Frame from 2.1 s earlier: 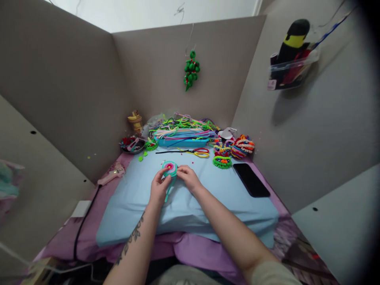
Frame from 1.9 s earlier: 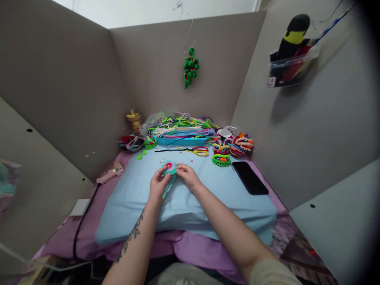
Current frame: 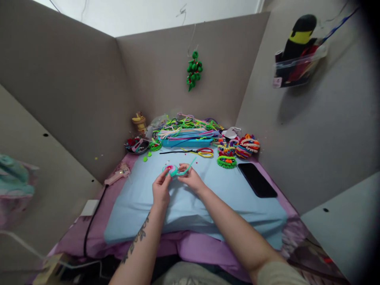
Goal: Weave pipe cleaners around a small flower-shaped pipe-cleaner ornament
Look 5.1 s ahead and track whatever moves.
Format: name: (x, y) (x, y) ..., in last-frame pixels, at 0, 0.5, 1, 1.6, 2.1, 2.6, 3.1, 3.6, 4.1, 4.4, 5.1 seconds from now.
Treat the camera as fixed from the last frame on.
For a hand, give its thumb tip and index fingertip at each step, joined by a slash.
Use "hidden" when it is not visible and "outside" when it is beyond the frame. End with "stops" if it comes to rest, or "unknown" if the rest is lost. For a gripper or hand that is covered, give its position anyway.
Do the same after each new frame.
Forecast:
teal and pink pipe-cleaner flower ornament: (171, 170) (172, 170) (175, 170) (174, 173) (181, 163) (175, 170) (172, 171) stops
right hand: (177, 178)/(178, 170) (181, 168)/(183, 173) (181, 170)/(179, 173) (183, 168)/(183, 167) (187, 165)/(190, 167) (181, 171)/(185, 173) (180, 174)/(183, 174) (185, 171)/(184, 165) (185, 171)/(181, 171) (182, 170)/(182, 169) (184, 170)/(185, 167)

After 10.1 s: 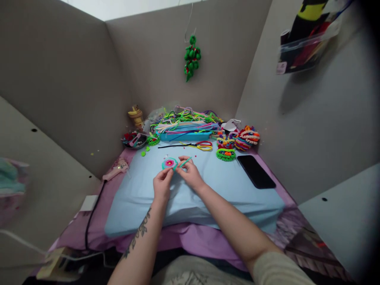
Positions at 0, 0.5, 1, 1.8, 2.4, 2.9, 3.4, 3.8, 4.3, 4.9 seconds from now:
teal and pink pipe-cleaner flower ornament: (170, 165) (171, 164) (175, 163) (172, 173) (171, 173) (172, 172) (174, 162) (173, 164) stops
left hand: (172, 171)/(172, 168) (172, 172)/(172, 169) (172, 172)/(169, 164) (173, 173)/(170, 164) (172, 172)/(168, 163) (173, 172)/(167, 161) (174, 172)/(166, 162) (174, 172)/(166, 162) (174, 172)/(171, 165) (172, 172)/(168, 165)
right hand: (176, 168)/(176, 167) (178, 165)/(179, 164) (182, 162)/(182, 166) (178, 171)/(178, 174) (177, 172)/(178, 174) (177, 169)/(178, 173) (179, 166)/(179, 167) (183, 163)/(183, 164) (181, 164)/(181, 164) (181, 167)/(182, 162)

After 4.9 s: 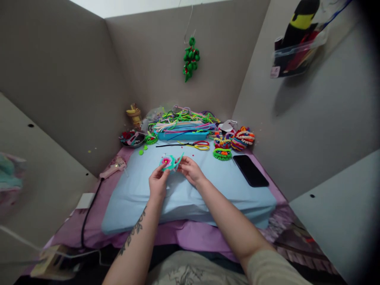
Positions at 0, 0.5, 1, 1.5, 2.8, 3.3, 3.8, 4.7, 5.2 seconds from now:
teal and pink pipe-cleaner flower ornament: (169, 163) (176, 166) (175, 152) (176, 154) stops
left hand: (170, 170)/(167, 163) (168, 164)/(165, 155) (175, 149)/(173, 150) (174, 150)/(175, 153) (176, 154)/(178, 156) (177, 156)/(179, 157) (178, 155)/(179, 158) (174, 152)/(175, 154) (175, 152)/(176, 153)
right hand: (179, 165)/(180, 161) (179, 161)/(180, 160) (178, 150)/(178, 145) (179, 149)/(174, 148) (182, 150)/(180, 151) (180, 152)/(175, 151) (180, 152)/(176, 153) (177, 154)/(176, 148) (178, 154)/(178, 153)

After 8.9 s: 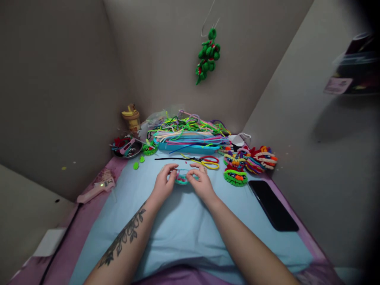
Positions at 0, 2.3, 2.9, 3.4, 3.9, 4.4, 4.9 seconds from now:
teal and pink pipe-cleaner flower ornament: (182, 177) (173, 167) (164, 168) (182, 177) (181, 184) (178, 185) (181, 183)
left hand: (177, 172)/(180, 168) (162, 164)/(162, 161) (161, 168)/(162, 158) (170, 165)/(174, 166) (182, 175)/(180, 180) (179, 173)/(176, 177) (179, 174)/(177, 173)

